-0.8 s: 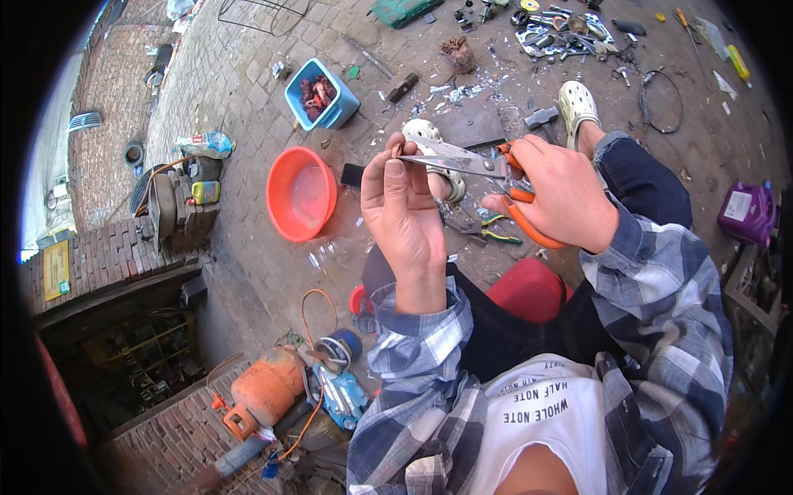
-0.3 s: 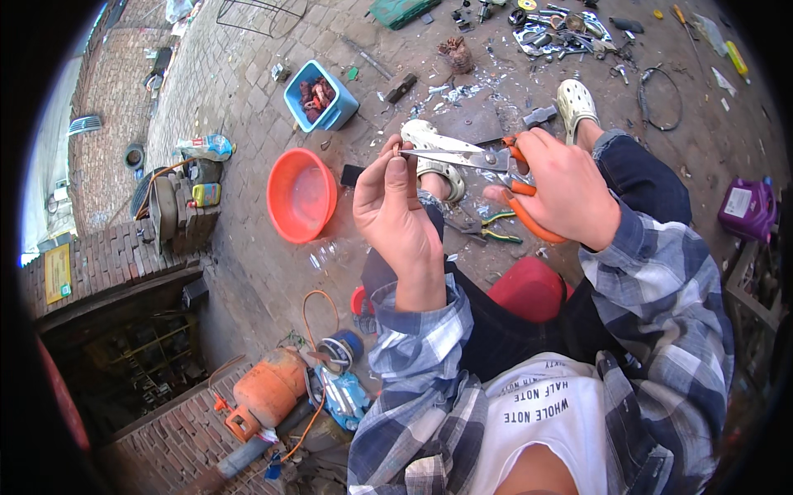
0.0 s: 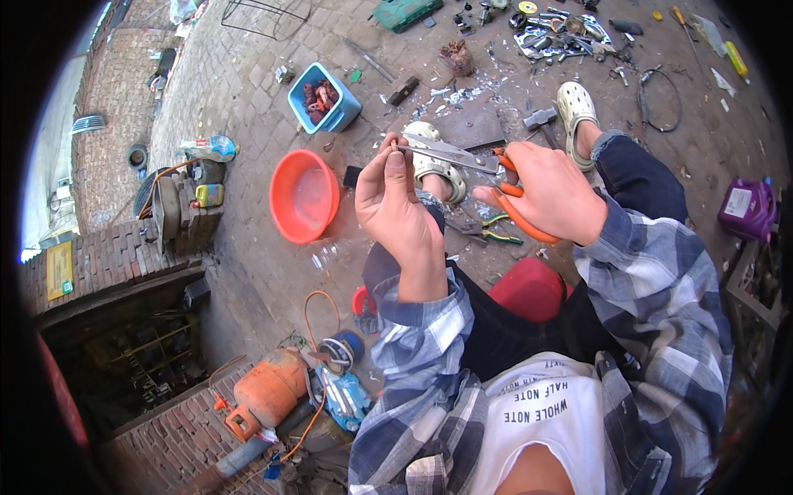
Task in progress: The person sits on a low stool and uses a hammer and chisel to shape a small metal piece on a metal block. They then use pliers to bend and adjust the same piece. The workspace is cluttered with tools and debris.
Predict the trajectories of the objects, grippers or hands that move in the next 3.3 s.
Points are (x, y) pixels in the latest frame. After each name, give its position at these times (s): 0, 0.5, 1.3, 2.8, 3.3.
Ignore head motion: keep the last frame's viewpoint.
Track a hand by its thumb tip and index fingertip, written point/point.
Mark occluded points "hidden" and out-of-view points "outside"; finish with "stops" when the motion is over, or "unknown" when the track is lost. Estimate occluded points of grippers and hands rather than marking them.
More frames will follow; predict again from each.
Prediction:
orange-handled scissors: (493, 167) (504, 126) (476, 171) (480, 137) (506, 221)
small copper-colored metal piece: (396, 145) (399, 145) (385, 146) (416, 131) hidden
left hand: (394, 158)/(392, 150) (388, 160)/(386, 149) (386, 167)/(381, 152) (424, 138)/(420, 130) (322, 174)/(328, 159)
right hand: (481, 197)/(512, 166) (486, 152)/(509, 149) (469, 202)/(493, 169) (462, 152)/(500, 154) (507, 231)/(517, 223)

